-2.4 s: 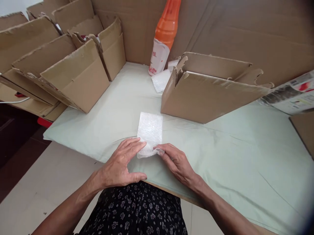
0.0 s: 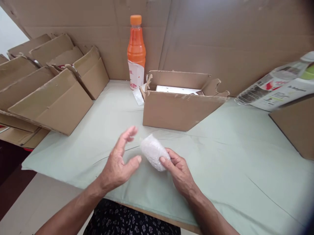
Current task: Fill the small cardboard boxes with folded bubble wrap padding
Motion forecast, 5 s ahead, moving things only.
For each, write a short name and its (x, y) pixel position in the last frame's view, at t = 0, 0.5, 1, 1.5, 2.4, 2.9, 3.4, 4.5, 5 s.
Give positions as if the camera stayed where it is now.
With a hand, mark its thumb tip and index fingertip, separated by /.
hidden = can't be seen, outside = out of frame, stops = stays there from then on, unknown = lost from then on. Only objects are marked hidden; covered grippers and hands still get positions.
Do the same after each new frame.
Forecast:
folded bubble wrap sheet: (154, 152) (154, 158) (152, 139) (149, 117) (141, 123) (137, 123) hidden (150, 137) (150, 137)
cardboard box with white carton: (177, 104) (181, 105) (161, 129) (161, 132) (160, 132) (162, 131) (160, 132) (189, 163) (168, 151)
left hand: (139, 155)/(136, 128) (152, 107)/(157, 110) (121, 146)/(126, 149) (121, 140)/(125, 142) (122, 143)/(126, 144) (122, 145)/(126, 144) (120, 148)/(125, 144) (142, 171)/(142, 154) (150, 163)/(145, 142)
right hand: (159, 157)/(152, 152) (168, 168)/(160, 159) unknown

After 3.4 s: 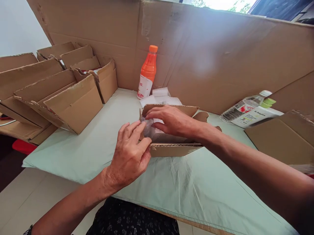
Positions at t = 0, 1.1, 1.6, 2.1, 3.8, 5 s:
cardboard box with white carton: (173, 136) (191, 165) (172, 156) outside hidden (287, 178)
cardboard box with red snack packets: (68, 104) (68, 104) hidden hidden (74, 102) (141, 143)
left hand: (145, 145)/(150, 142) (156, 169)/(154, 155) (162, 163)/(155, 145) (183, 176)/(179, 158) (67, 100)/(58, 83) (122, 155)/(119, 148)

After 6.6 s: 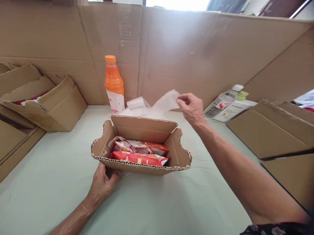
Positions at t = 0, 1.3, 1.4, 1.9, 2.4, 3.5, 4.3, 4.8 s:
cardboard box with red snack packets: (141, 148) (138, 151) (138, 151) (138, 151) (138, 151) (138, 151) (144, 156) (138, 157)
folded bubble wrap sheet: (165, 104) outside (183, 233) (181, 212) outside outside (197, 234) (129, 139)
left hand: (118, 168)/(113, 162) outside/(164, 231) outside/(162, 213) (156, 223)/(157, 192) outside/(162, 219) outside/(143, 202) (112, 175)/(123, 163) (108, 181)/(117, 178)
right hand: (180, 100)/(177, 99) outside outside outside outside outside outside/(209, 232) (147, 136)/(150, 140)

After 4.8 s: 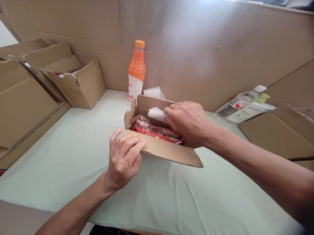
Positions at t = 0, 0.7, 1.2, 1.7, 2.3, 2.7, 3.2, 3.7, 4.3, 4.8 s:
cardboard box with red snack packets: (159, 134) (155, 129) (200, 175) (169, 165) (251, 137) (258, 134) stops
folded bubble wrap sheet: (158, 115) (222, 177) (222, 177) (222, 177) hidden hidden hidden hidden hidden hidden
cardboard box with maroon and blue snack bags: (79, 83) (79, 83) (79, 83) (79, 83) (79, 83) (79, 83) (79, 83) (79, 83) (81, 83) (121, 152)
left hand: (135, 147)/(146, 143) (131, 143)/(126, 127) (166, 169)/(165, 156) (159, 172)/(149, 159) (193, 186)/(197, 178) (192, 186)/(199, 183) (193, 188)/(202, 185) (159, 188)/(164, 182) (86, 80)/(87, 73) (56, 183)/(37, 153)
right hand: (168, 119)/(171, 122) (179, 157)/(181, 142) (224, 232)/(238, 216) (200, 232)/(240, 199) (270, 162)/outside unknown

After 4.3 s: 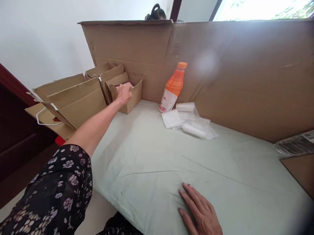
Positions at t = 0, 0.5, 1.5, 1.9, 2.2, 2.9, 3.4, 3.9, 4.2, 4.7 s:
cardboard box with maroon and blue snack bags: (128, 95) (148, 158) (163, 153) (167, 158) (171, 162) (180, 148) (181, 120) (175, 119) stops
folded bubble wrap sheet: (185, 107) (185, 107) (185, 107) (185, 108) (221, 124) (247, 181) (247, 181) (247, 181) (247, 181) (212, 175)
left hand: (132, 93)/(134, 88) (103, 165)/(98, 140) (144, 164)/(138, 163) unknown
right hand: (182, 208)/(179, 189) (184, 198)/(187, 176) (214, 148)/(208, 142) (192, 107)/(192, 108) (237, 132)/(238, 136) (202, 185)/(204, 164) (189, 145)/(191, 140) (187, 150)/(188, 138) (224, 166)/(221, 159) (229, 175)/(225, 163)

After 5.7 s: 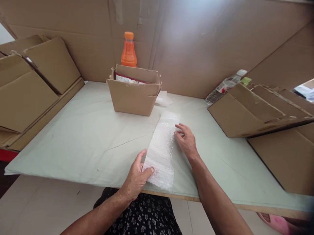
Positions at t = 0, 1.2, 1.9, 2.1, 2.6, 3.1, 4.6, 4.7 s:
cardboard box with maroon and blue snack bags: (134, 93) (134, 93) (134, 93) (134, 93) (134, 93) (134, 93) (144, 133) (143, 134)
folded bubble wrap sheet: (162, 151) (166, 134) (159, 150) (158, 153) (157, 153) (154, 158) (231, 111) hidden
left hand: (159, 166)/(147, 150) (156, 156)/(159, 141) (150, 165)/(157, 154) (150, 157)/(154, 146) (146, 155)/(147, 144) (147, 157)/(146, 138) (109, 143)/(118, 143) (109, 143)/(117, 143)
right hand: (176, 130)/(174, 124) (170, 156)/(162, 151) (166, 165)/(160, 161) (168, 166)/(165, 159) (162, 155)/(158, 151) (160, 158)/(159, 157) (232, 124)/(239, 120) unknown

